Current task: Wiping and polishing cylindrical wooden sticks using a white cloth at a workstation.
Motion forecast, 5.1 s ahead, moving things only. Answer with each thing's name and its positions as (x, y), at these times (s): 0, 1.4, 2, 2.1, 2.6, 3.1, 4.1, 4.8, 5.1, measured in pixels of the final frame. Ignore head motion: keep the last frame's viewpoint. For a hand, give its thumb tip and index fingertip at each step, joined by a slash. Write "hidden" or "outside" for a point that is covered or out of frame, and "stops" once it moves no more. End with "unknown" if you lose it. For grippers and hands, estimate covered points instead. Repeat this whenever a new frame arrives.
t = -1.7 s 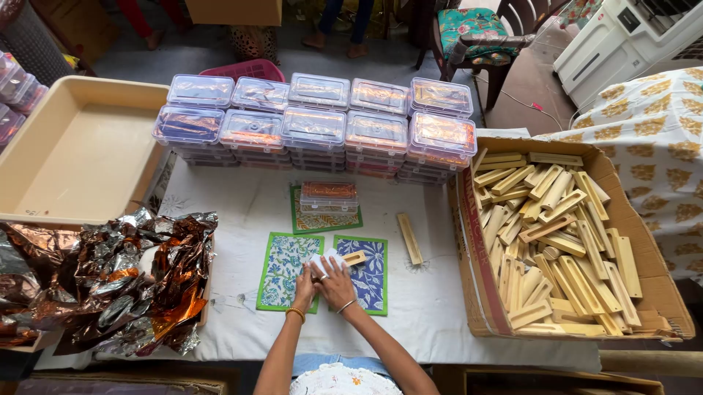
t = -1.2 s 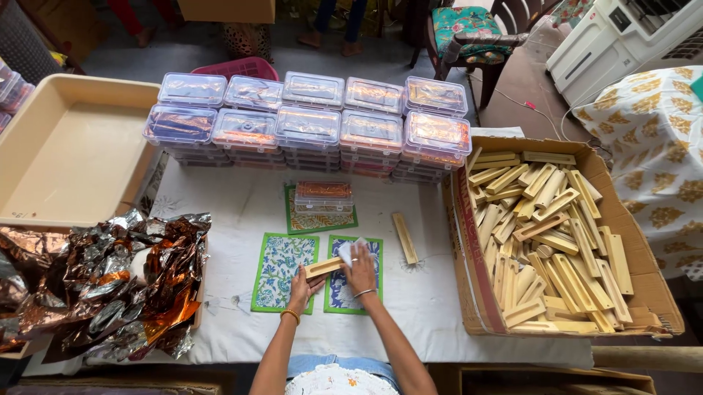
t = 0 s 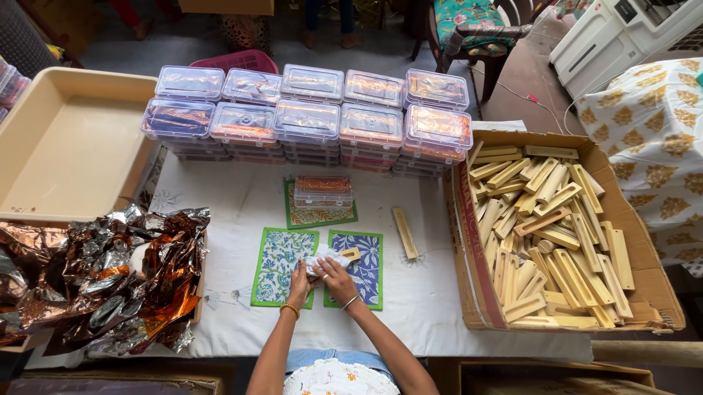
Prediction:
white cloth: (326, 263) (345, 252) (358, 250) (344, 255) (332, 260) (348, 248) (326, 259) (331, 258) (333, 254)
left hand: (300, 257)/(317, 261) (312, 258)/(321, 257) (317, 259)/(321, 258) (315, 258)/(321, 258) (313, 256)/(321, 255) (312, 259)/(321, 258) (312, 263)/(318, 259) (305, 255)/(317, 260) (312, 257)/(320, 261)
right hand: (325, 276)/(313, 264) (334, 269)/(331, 257) (349, 265)/(346, 252) (339, 269)/(333, 257) (329, 280)/(321, 257) (328, 264)/(334, 244) (312, 279)/(308, 258) (317, 276)/(313, 252) (323, 273)/(314, 253)

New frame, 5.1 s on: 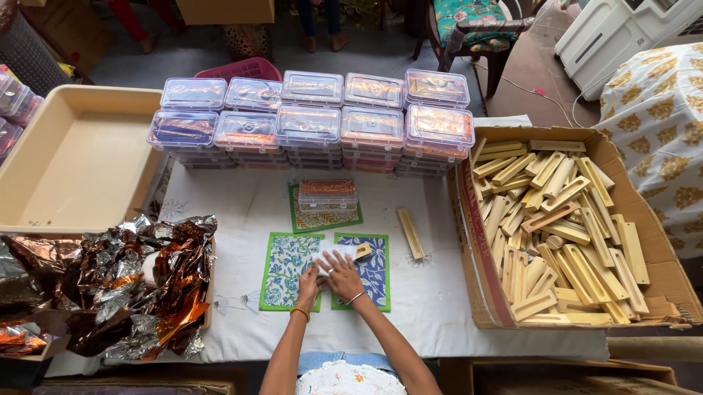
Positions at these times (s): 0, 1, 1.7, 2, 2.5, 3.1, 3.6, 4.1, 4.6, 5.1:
white cloth: (335, 257) (345, 260) (330, 266) (349, 260) (350, 258) (364, 249) (360, 262) (358, 254) (353, 249) (330, 257)
left hand: (315, 260)/(324, 264) (328, 274)/(326, 265) (320, 270)/(315, 258) (330, 272)/(323, 263) (329, 271)/(323, 266) (327, 267)/(321, 264) (322, 263)/(318, 257) (319, 262)/(326, 263) (305, 252)/(323, 260) (307, 249)/(322, 265)
right hand: (326, 277)/(316, 257) (332, 276)/(325, 258) (320, 280)/(312, 264) (343, 271)/(333, 256) (336, 272)/(331, 254) (355, 265)/(346, 247) (358, 269)/(356, 255) (348, 272)/(346, 246) (343, 258)/(342, 242) (317, 275)/(311, 258)

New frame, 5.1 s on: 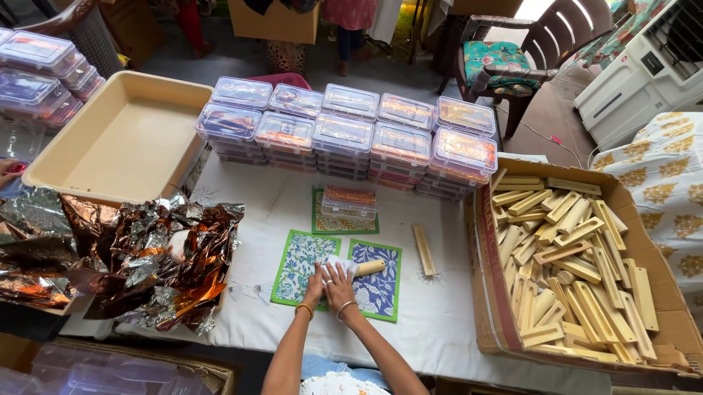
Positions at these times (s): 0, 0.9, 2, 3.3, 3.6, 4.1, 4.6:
grooved wooden stick: (358, 270) (384, 276) (367, 289) (355, 277) (360, 277) stops
white cloth: (338, 269) (363, 270) (342, 282) (374, 270) (343, 274) (382, 263) (357, 269)
left hand: (317, 258)/(330, 276) (331, 266)/(339, 267) (338, 267)/(346, 276) (322, 264)/(338, 275) (319, 260)/(334, 274) (322, 261)/(341, 271) (317, 261)/(339, 273)
right hand: (324, 285)/(320, 267) (357, 275)/(359, 262) (349, 288)/(341, 271) (360, 271)/(364, 259) (327, 285)/(328, 265) (367, 267)/(367, 257) (351, 283)/(340, 265)

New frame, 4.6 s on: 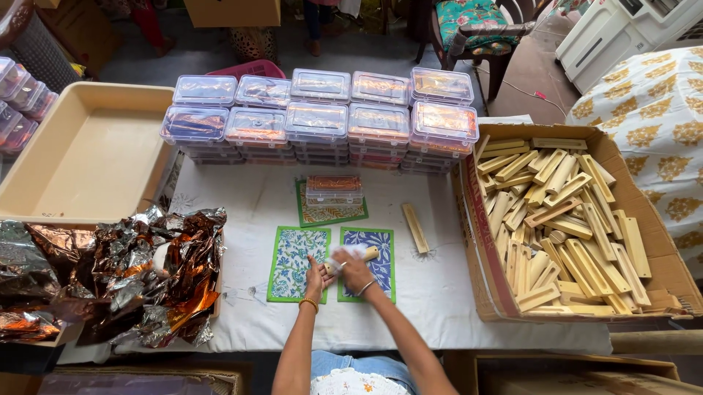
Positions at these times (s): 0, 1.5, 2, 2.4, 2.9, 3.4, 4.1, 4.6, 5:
white cloth: (348, 256) (362, 254) (339, 255) (381, 248) (330, 254) (382, 247) (368, 250) (377, 258) (374, 255)
left hand: (308, 252)/(332, 261) (308, 252)/(336, 257) (304, 249)/(330, 255) (306, 251)/(334, 254) (302, 251)/(319, 251) (311, 251)/(337, 256) (331, 255)/(338, 256) (336, 254)/(345, 255) (329, 249)/(338, 253)
right hand: (344, 271)/(331, 254) (347, 267)/(346, 249) (337, 272)/(324, 254) (366, 257)/(366, 240) (319, 273)/(310, 254) (368, 261)/(363, 245) (362, 267)/(350, 248) (368, 256)/(367, 247) (363, 260)/(362, 249)

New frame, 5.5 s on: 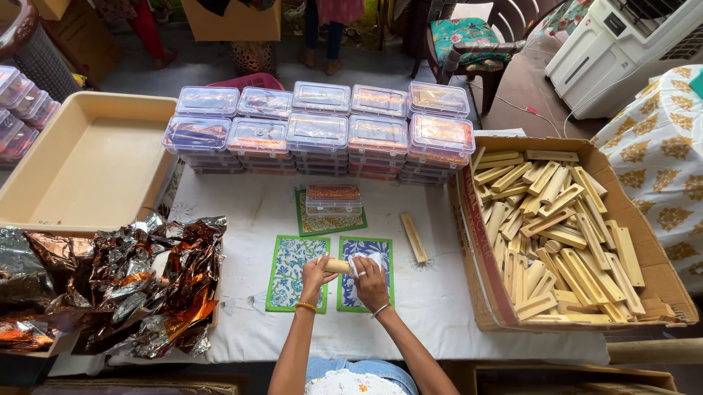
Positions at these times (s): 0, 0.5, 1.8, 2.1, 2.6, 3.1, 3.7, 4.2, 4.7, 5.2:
grooved wooden stick: (346, 268) (352, 267) (319, 263) (338, 248) (351, 273) (348, 278) (354, 276) (350, 282) (351, 274) (351, 281)
white cloth: (366, 266) (368, 281) (343, 280) (376, 260) (363, 250) (367, 253) (372, 260) (371, 268) (366, 262) (363, 263)
left hand: (326, 254)/(334, 258) (336, 252)/(341, 256) (328, 258)/(337, 258) (338, 257)/(348, 269) (351, 270)/(349, 294) (342, 279)/(341, 296) (351, 281)/(345, 299) (345, 281)/(335, 301) (351, 275)/(344, 282) (346, 276)/(346, 296)
right hand: (353, 271)/(356, 257) (374, 257)/(371, 272) (352, 270)/(350, 269) (394, 260)/(383, 251) (366, 241)/(361, 239) (358, 243)/(360, 243) (367, 244)/(368, 248) (366, 247)/(367, 258) (357, 249)/(353, 255) (363, 244)/(359, 255)

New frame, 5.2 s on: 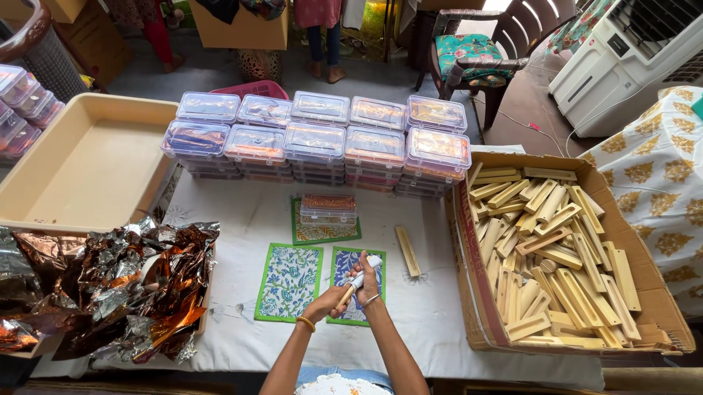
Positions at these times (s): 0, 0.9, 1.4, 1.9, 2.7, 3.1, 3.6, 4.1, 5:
grooved wooden stick: (353, 287) (360, 286) (288, 264) stops
white cloth: (366, 270) (385, 270) (407, 255) (388, 269) (368, 281) (353, 273) (361, 271) (334, 288) (333, 289)
grooved wooden stick: (408, 250) (408, 250) (401, 246) (394, 254) (340, 282) (338, 288) (338, 286) (339, 280) (345, 283)
left hand: (349, 282)/(348, 302) (351, 291)/(337, 300) (284, 270)/(280, 272) (313, 277)/(311, 270) (345, 284)/(345, 281) (333, 284)/(338, 284) (326, 288)/(335, 287) (310, 280)/(326, 283) (307, 279)/(322, 281)
right hand: (367, 251)/(362, 262) (384, 249)/(385, 257) (397, 260)/(412, 243) (394, 262)/(402, 258) (370, 274)/(379, 270) (353, 285)/(347, 263) (359, 286)/(347, 262) (319, 310)/(313, 282) (318, 306)/(312, 283)

